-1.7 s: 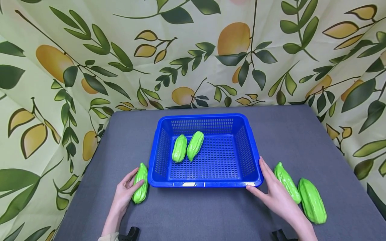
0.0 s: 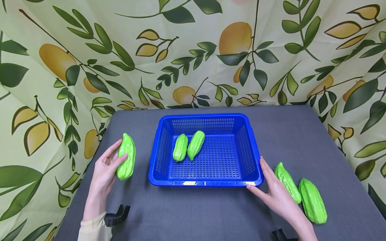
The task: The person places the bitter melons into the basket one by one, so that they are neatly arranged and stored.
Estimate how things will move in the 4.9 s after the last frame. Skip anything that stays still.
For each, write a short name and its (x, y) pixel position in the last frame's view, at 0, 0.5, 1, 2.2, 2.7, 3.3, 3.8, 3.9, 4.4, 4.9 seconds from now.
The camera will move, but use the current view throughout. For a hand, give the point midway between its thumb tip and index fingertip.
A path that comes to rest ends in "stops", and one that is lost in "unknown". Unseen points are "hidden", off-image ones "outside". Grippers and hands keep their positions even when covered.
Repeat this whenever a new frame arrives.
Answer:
green bitter melon: (126, 157) (126, 146) (140, 136) (181, 122) (196, 119) (210, 124) (214, 128) (215, 130) (216, 137) (215, 142)
left hand: (124, 149) (124, 137) (139, 126) (183, 113) (199, 110) (215, 116) (220, 120) (221, 123) (223, 131) (222, 134)

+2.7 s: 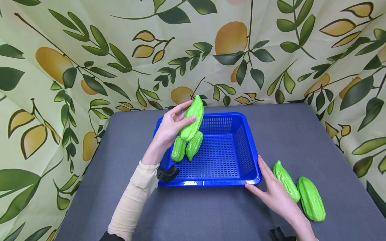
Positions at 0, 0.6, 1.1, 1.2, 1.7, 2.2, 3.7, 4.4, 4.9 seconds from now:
green bitter melon: (192, 119) (207, 124) (211, 127) (212, 130) (214, 137) (213, 141) (208, 146) (205, 144) (205, 145)
left hand: (196, 110) (212, 116) (217, 120) (218, 122) (221, 130) (220, 134) (215, 139) (211, 137) (212, 132)

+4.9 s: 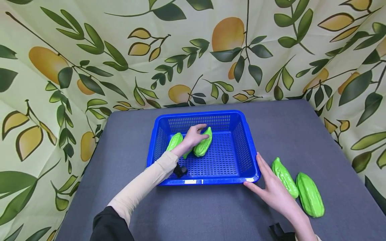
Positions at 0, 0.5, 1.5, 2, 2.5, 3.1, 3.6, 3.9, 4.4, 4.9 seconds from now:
left hand: (210, 130) (215, 119) (207, 107) (195, 103) (170, 117) (154, 149) (157, 161) (159, 165) (153, 167) (153, 172)

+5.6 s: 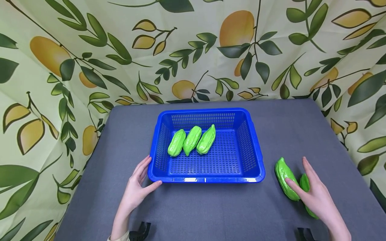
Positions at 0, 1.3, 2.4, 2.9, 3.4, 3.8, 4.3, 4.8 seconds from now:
green bitter melon: (288, 179) (286, 178) (286, 174) (291, 168) (293, 168) (296, 163) (290, 157) (282, 151)
right hand: (301, 170) (289, 171) (288, 170) (295, 164) (296, 162) (299, 158) (293, 152) (285, 147)

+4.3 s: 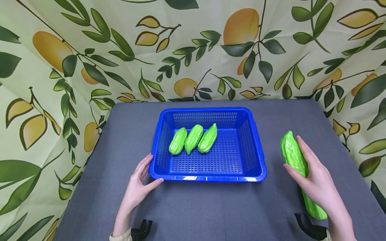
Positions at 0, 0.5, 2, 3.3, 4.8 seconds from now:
green bitter melon: (294, 157) (287, 150) (255, 128) (225, 118) (223, 131)
right hand: (295, 152) (287, 147) (254, 124) (226, 111) (224, 124)

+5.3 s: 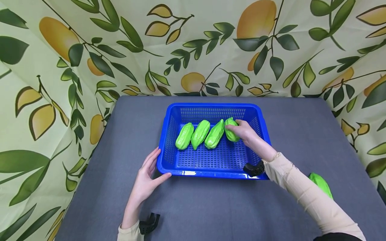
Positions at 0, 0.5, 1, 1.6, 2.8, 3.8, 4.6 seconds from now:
green bitter melon: (232, 131) (231, 132) (228, 134) (226, 136) (223, 138) stops
right hand: (235, 123) (233, 126) (229, 128) (225, 131) (225, 129) (229, 114) (264, 116)

